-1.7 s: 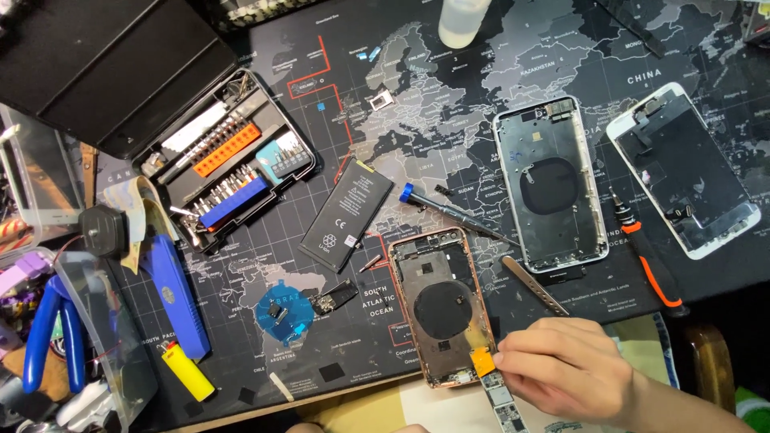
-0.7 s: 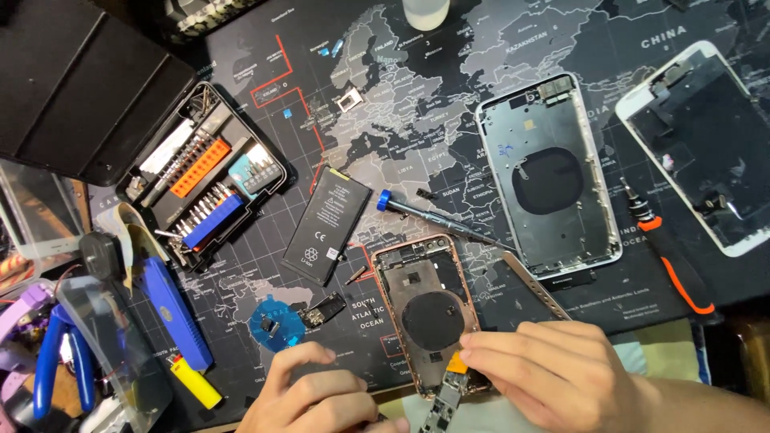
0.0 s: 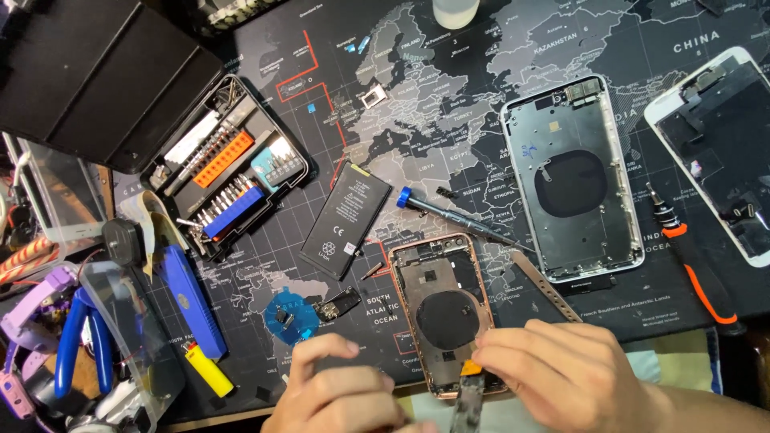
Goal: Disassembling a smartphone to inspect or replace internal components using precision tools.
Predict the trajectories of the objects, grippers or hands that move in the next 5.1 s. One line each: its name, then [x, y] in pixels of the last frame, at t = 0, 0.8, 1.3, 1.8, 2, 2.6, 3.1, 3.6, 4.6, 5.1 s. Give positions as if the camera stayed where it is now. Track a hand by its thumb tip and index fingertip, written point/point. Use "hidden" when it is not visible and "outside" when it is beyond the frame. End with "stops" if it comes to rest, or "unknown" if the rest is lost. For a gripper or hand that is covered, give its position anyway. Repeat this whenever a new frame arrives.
phone logic board with orange tape and flex cables: [470, 387] [460, 342] [479, 345] [570, 304] [582, 307] [629, 317] [626, 360] [571, 313] outside outside
left hand: [423, 417]/[412, 404] [392, 344]/[397, 339] [396, 370]/[388, 348] [366, 378]/[362, 326] [373, 375]/[381, 333] [417, 360]/[430, 350] [448, 382]/[443, 372] [448, 372]/[446, 369] outside outside
right hand: [491, 360]/[479, 351] [492, 354]/[486, 326] [506, 347]/[508, 331] [555, 337]/[570, 317] [564, 338]/[577, 317] [582, 338]/[591, 319] [574, 358]/[580, 333] [558, 337]/[567, 324] outside [522, 421]/[486, 350]

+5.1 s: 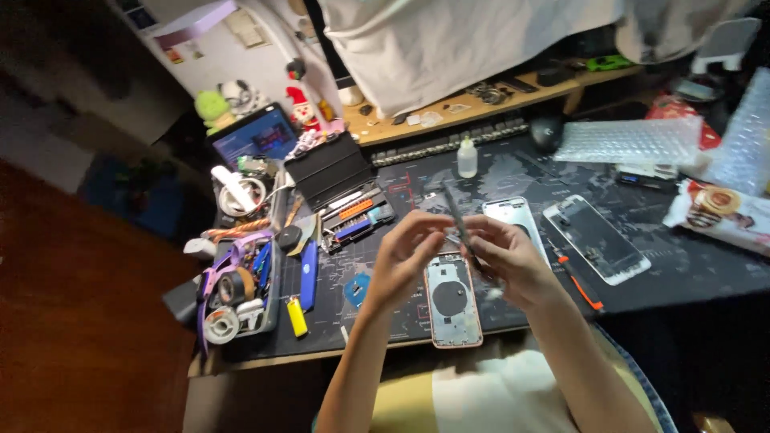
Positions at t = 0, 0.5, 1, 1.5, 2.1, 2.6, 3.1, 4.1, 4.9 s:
phone logic board with orange tape and flex cables: [458, 223] [462, 234] [451, 240] [435, 231] [439, 233] [440, 232] [437, 230] [456, 254] [460, 251]
left hand: [442, 238]/[452, 225] [463, 246]/[460, 243] [452, 235]/[453, 234] [437, 232]/[439, 241] [441, 235]/[440, 232] [441, 232]/[433, 234] [440, 233]/[439, 228] [450, 242]/[450, 260] [453, 244]/[444, 263]
right hand: [473, 244]/[463, 228] [481, 249]/[468, 239] [466, 237]/[462, 244] [476, 234]/[489, 211] [452, 242]/[454, 228] [453, 243]/[457, 229] [453, 244]/[455, 225] [463, 260]/[465, 269] [465, 261]/[472, 268]

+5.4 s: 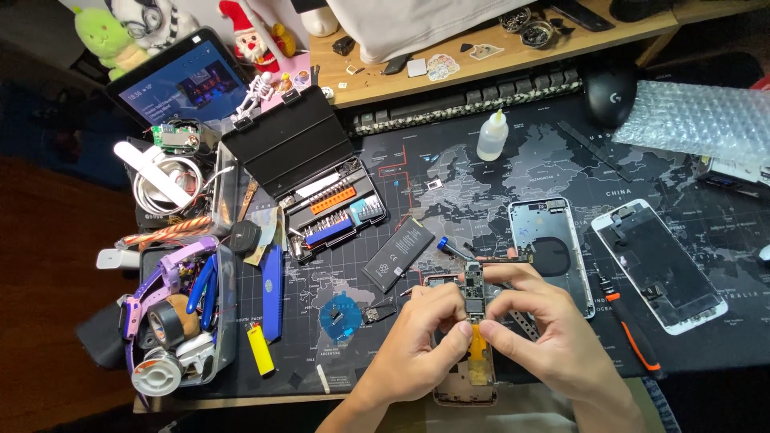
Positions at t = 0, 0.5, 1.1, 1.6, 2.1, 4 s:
left hand: [469, 322]/[455, 337] [469, 321]/[454, 336] [467, 320]/[452, 336] [468, 325]/[455, 335] [467, 313]/[453, 336] [656, 324]/[663, 314]

